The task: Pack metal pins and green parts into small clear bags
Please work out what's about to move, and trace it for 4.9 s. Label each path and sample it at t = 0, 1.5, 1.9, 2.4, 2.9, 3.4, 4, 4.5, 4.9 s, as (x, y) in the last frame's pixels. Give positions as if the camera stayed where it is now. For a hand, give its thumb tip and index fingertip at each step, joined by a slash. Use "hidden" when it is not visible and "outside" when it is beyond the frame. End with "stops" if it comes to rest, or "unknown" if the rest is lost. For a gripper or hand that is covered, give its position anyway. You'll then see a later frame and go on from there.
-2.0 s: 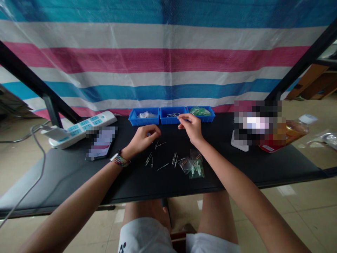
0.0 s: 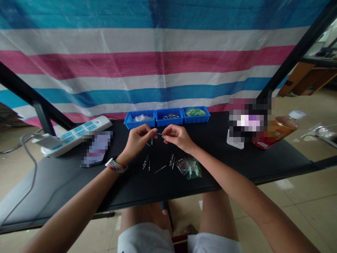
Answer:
thin metal pin: (159, 134) (162, 132) (162, 133) (161, 133) (171, 116) hidden hidden hidden hidden
thin metal pin: hidden hidden hidden hidden hidden (157, 140) (160, 139) (161, 136) (161, 133)
left hand: (158, 130)/(152, 137) (159, 133)/(158, 139) (161, 135)/(158, 136) (158, 132)/(156, 140) (151, 135)/(153, 135) (154, 139)/(155, 140) (156, 141)/(156, 142) (158, 136)/(156, 139) (157, 134)/(156, 136)
right hand: (160, 139)/(164, 135) (164, 131)/(166, 133) (165, 129)/(166, 133) (164, 134)/(167, 133) (174, 120)/(174, 117) (176, 125)/(173, 126) (165, 142)/(161, 141) (163, 136)/(165, 138) (164, 131)/(167, 136)

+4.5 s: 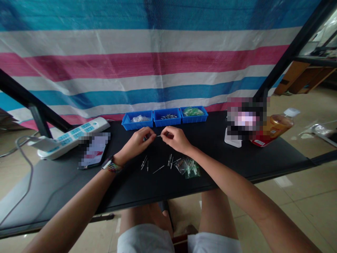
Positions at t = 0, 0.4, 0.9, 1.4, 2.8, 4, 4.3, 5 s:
thin metal pin: hidden hidden hidden hidden (153, 145) (159, 134) stops
left hand: (155, 136)/(154, 139) (154, 134)/(154, 137) (154, 132)/(152, 140) (156, 134)/(154, 139) (150, 146)/(150, 145) (157, 133)/(156, 137) (158, 134)/(155, 134) (156, 131)/(154, 137)
right hand: (160, 136)/(163, 138) (162, 131)/(165, 136) (159, 134)/(163, 134) (160, 133)/(162, 133) (172, 128)/(168, 129) (160, 134)/(163, 135) (162, 130)/(164, 135) (162, 131)/(164, 134)

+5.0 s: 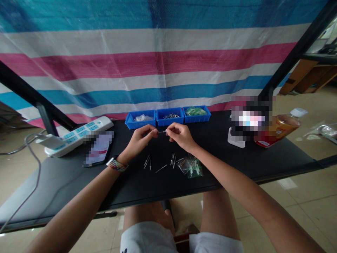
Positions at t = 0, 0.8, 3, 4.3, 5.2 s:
left hand: (159, 130)/(157, 136) (158, 131)/(155, 138) (150, 143)/(150, 140) (158, 136)/(161, 134) (157, 134)/(160, 133)
right hand: (165, 131)/(167, 133) (165, 134)/(167, 133) (185, 141)/(175, 141) (160, 127)/(164, 127) (160, 132)/(161, 129)

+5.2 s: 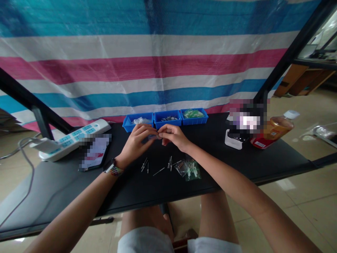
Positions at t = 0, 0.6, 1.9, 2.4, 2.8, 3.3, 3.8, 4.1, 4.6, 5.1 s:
small clear bag: (158, 135) (154, 134) (153, 132) (152, 135) (152, 136) (156, 133) (153, 133) (139, 121) (139, 121) hidden
thin metal pin: (170, 163) (170, 163) (170, 163) (170, 163) (170, 163) (170, 163) (170, 163) (170, 163) (168, 158) (160, 137)
left hand: (155, 137)/(158, 135) (157, 138)/(154, 139) (161, 139)/(157, 139) (160, 140)/(156, 140) (158, 142)/(156, 143) (155, 136)/(153, 130) (154, 135)/(156, 134) (141, 123)/(142, 129) (138, 127)/(141, 128) (158, 138)/(156, 138)
right hand: (158, 134)/(159, 132) (153, 138)/(158, 137) (154, 137)/(160, 138) (157, 138)/(158, 134) (161, 139)/(149, 138) (159, 133)/(159, 133) (160, 131)/(158, 127) (168, 156)/(166, 154) (173, 159)/(173, 155) (161, 138)/(165, 138)

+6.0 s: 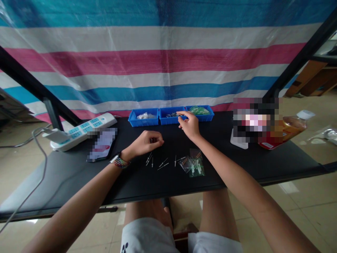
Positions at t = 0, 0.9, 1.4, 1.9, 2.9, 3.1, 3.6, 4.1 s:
thin metal pin: (163, 162) (161, 147) (164, 131) (163, 128) (163, 129) (165, 126) hidden hidden
left hand: (165, 143)/(162, 147) (162, 147)/(168, 146) (162, 133)/(162, 132) (161, 127)/(158, 133) (160, 128)/(157, 135) (159, 126)/(157, 135) (159, 129)/(158, 137) (161, 130)/(159, 138)
right hand: (179, 118)/(176, 115) (172, 130)/(168, 133) (165, 132)/(164, 130) (165, 129)/(168, 128) (166, 130)/(169, 129) (169, 125)/(172, 125) (174, 140)/(172, 140) (177, 155)/(175, 157)

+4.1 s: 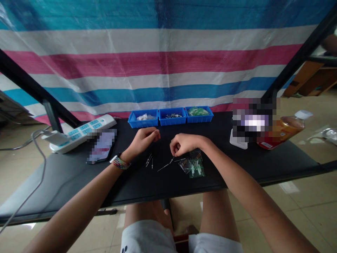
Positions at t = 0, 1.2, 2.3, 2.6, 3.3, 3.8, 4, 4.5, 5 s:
thin metal pin: (172, 160) (164, 130) (163, 132) (163, 133) (177, 115) hidden hidden hidden hidden
thin metal pin: (180, 160) (180, 160) (180, 160) (180, 160) (180, 160) (178, 161) (175, 153) (167, 137) (166, 134)
left hand: (161, 131)/(159, 139) (164, 132)/(162, 135) (157, 129)/(156, 141) (157, 128)/(156, 139) (155, 129)/(153, 139) (155, 130)/(154, 139) (157, 130)/(156, 139) (166, 137)/(164, 139) (163, 132)/(161, 139)
right hand: (177, 156)/(175, 158) (166, 132)/(167, 129) (164, 133)/(168, 131) (162, 136)/(168, 133) (181, 114)/(180, 116) (176, 160)/(179, 157) (174, 155)/(176, 153) (167, 139)/(169, 137) (168, 134)/(172, 134)

